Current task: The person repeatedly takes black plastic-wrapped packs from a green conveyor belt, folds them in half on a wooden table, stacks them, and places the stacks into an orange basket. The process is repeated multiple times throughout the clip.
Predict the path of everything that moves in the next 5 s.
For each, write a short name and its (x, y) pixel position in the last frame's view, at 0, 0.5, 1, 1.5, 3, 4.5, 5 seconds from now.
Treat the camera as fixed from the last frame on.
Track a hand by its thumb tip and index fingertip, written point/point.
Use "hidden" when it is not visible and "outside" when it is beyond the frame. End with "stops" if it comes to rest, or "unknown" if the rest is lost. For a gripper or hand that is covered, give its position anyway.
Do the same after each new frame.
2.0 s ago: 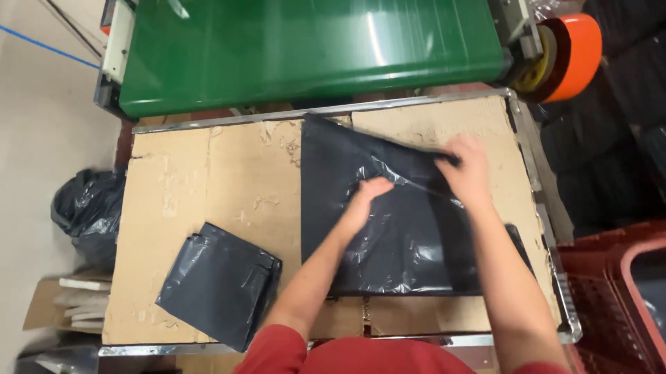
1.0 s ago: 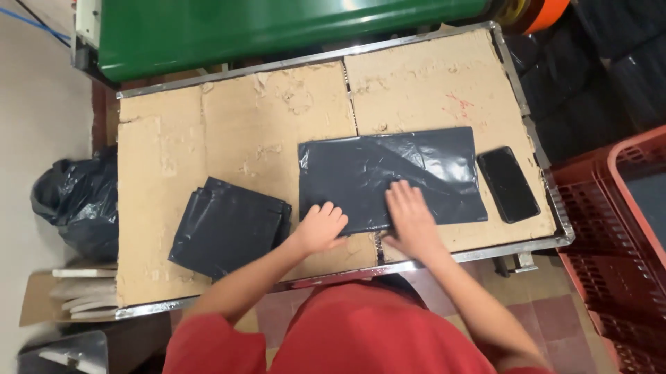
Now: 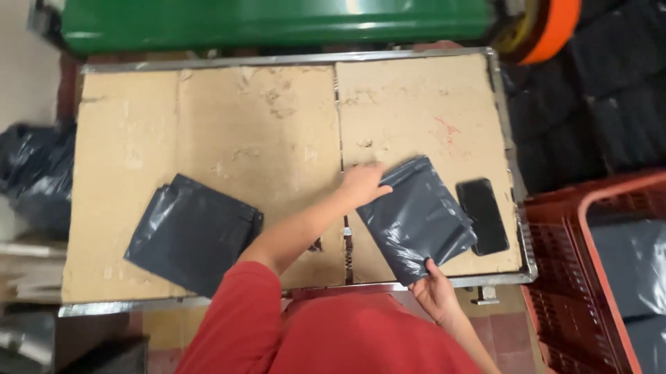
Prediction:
black plastic pack: (416, 220) (449, 241) (359, 235) (326, 237) (211, 237) (644, 353) (653, 346)
folded black plastic pack: (194, 234) (194, 234) (194, 234) (210, 228) hidden hidden hidden
left hand: (391, 188)/(380, 174) (378, 236)/(375, 236) (139, 230)/(118, 218) (167, 206)/(157, 208) (186, 221)/(182, 207) (394, 303)/(399, 291) (318, 303)/(320, 294)
right hand: (426, 258)/(414, 260) (428, 260)/(435, 265) (358, 252)/(364, 266) (304, 270)/(316, 252) (209, 262)/(232, 212) outside (604, 283)/(617, 271)

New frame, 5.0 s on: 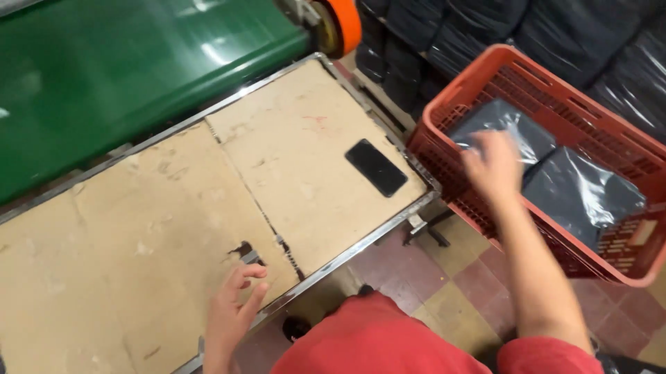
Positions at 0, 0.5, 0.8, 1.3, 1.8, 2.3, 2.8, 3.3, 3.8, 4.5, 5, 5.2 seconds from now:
black plastic pack: hidden hidden (18, 91) (57, 114) (69, 168) (74, 183) (68, 181) (56, 188) (13, 207) (94, 252) (102, 238) (111, 246)
black plastic pack: hidden hidden (154, 46) (195, 57) (198, 83) stops
left hand: (263, 283)/(264, 277) (182, 313)/(187, 308) (138, 248)/(149, 249) (69, 186)/(93, 179) (128, 270)/(137, 268) (117, 228)/(111, 206) (129, 243)/(115, 245) (76, 285)/(76, 285) (209, 277)/(207, 259) outside/(59, 365) (73, 328)/(51, 348) (79, 340)/(79, 346)
right hand: (469, 152)/(472, 139) (358, 183)/(375, 157) (341, 176)/(366, 139) (260, 113)/(264, 131) (203, 173)/(211, 172) (169, 205)/(173, 199) (165, 181)/(174, 165) (147, 193)/(157, 190) (73, 230)/(99, 224) (215, 251)/(223, 248) (215, 262)/(225, 231) (223, 256)/(230, 233)

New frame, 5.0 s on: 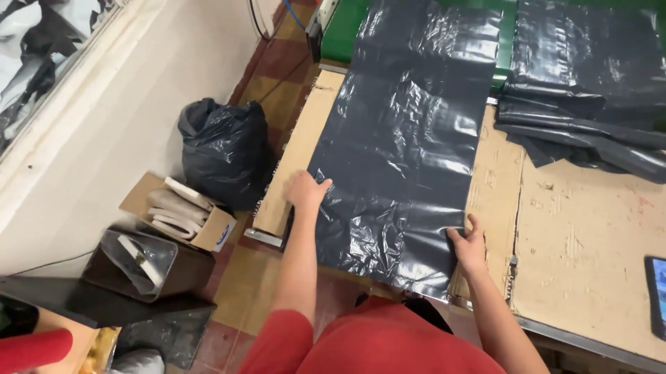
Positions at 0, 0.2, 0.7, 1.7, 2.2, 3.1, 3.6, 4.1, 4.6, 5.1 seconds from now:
black plastic pack: (406, 145) (397, 153) (395, 152) (401, 176) (408, 171) (396, 204) (396, 199) (400, 201) (387, 228) (341, 206)
left hand: (330, 181)/(307, 179) (319, 189)/(312, 191) (309, 214)/(295, 218) (339, 151)/(330, 147) (348, 142)/(336, 137) (313, 147)/(327, 152) (362, 166)/(342, 139) (349, 214)/(339, 183) (360, 214)/(362, 230) (307, 190)/(294, 179)
right hand: (448, 232)/(471, 217) (451, 232)/(467, 220) (429, 243)/(433, 223) (460, 143)/(463, 145) (458, 135)/(481, 126) (473, 233)/(460, 224) (388, 178)/(392, 157) (452, 192)/(480, 173) (399, 265)/(390, 265) (541, 228)/(546, 228)

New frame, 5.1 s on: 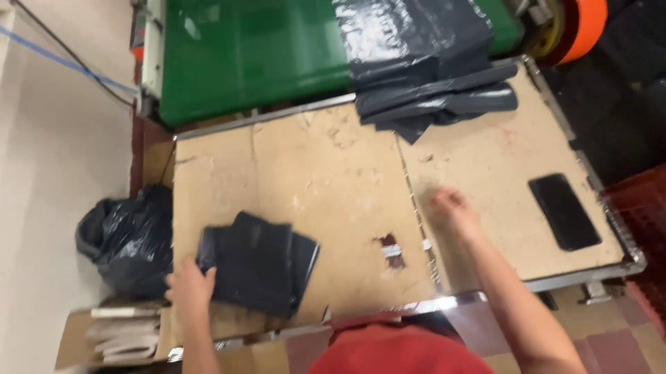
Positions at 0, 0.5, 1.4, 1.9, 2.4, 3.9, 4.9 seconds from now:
black plastic pack: (427, 62) (437, 39) (436, 143) (431, 172) (437, 175) (434, 159) (441, 207)
left hand: (213, 269)/(194, 265) (375, 110)/(359, 122) (366, 235)/(346, 224) (345, 239)/(338, 237) (394, 284)/(370, 243) (352, 139)/(338, 140) (357, 184)/(357, 183)
right hand: (436, 197)/(440, 194) (498, 97)/(509, 93) (498, 226)/(503, 218) (498, 248)/(510, 222) (497, 220)/(485, 205) (457, 102)/(481, 89) (521, 226)/(503, 214)

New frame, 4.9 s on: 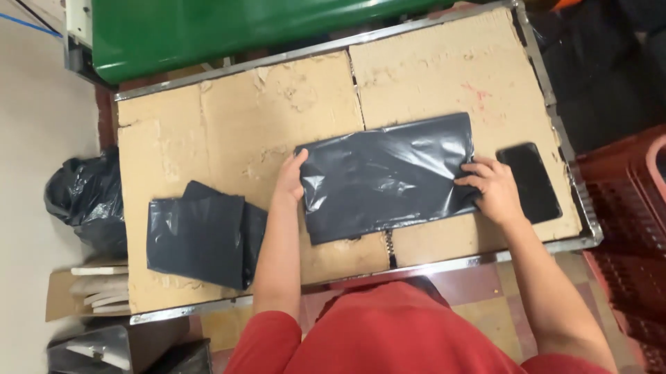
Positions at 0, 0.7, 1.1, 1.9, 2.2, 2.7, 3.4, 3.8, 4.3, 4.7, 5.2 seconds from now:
black plastic pack: (203, 236) (203, 236) (203, 236) (203, 236) (213, 229) (225, 232) hidden hidden hidden hidden hidden
black plastic pack: (388, 178) (397, 194) (433, 190) (431, 195) (414, 191) (340, 210) (181, 252) (187, 242) (216, 262) (454, 233) outside
left hand: (309, 149)/(311, 147) (383, 256)/(372, 251) (383, 155)/(379, 172) (382, 193)/(368, 190) (136, 236)/(131, 247) (167, 220)/(174, 219) (159, 245)/(160, 241) (158, 253)/(148, 243) (215, 253)/(206, 237) (383, 226)/(374, 207) (451, 260)/(454, 271)
right hand: (476, 195)/(459, 183) (379, 265)/(369, 235) (455, 228)/(443, 235) (466, 175)/(466, 176) (452, 182)/(457, 173) (389, 195)/(400, 193) (221, 215)/(224, 215) (237, 309)/(210, 288) (257, 245)/(254, 222) (488, 240)/(506, 230) outside

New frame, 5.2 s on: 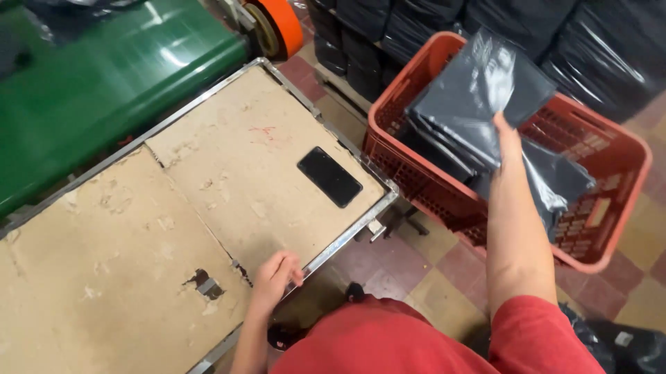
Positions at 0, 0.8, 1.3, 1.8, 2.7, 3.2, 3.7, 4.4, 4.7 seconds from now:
black plastic pack: (481, 104) (422, 151) hidden hidden hidden hidden hidden hidden hidden
black plastic pack: hidden outside outside outside outside outside (48, 272) (24, 271) outside
left hand: (291, 259)/(300, 266) (192, 317)/(201, 319) outside outside outside outside outside (85, 259)/(62, 248) (10, 277)/(47, 252)
right hand: (497, 112)/(493, 112) (340, 167)/(345, 157) (111, 206)/(126, 195) (66, 266)/(83, 254) (170, 301)/(162, 297) (150, 276)/(159, 265) (115, 178)/(119, 171) (101, 175)/(111, 159) (62, 204)/(50, 193)

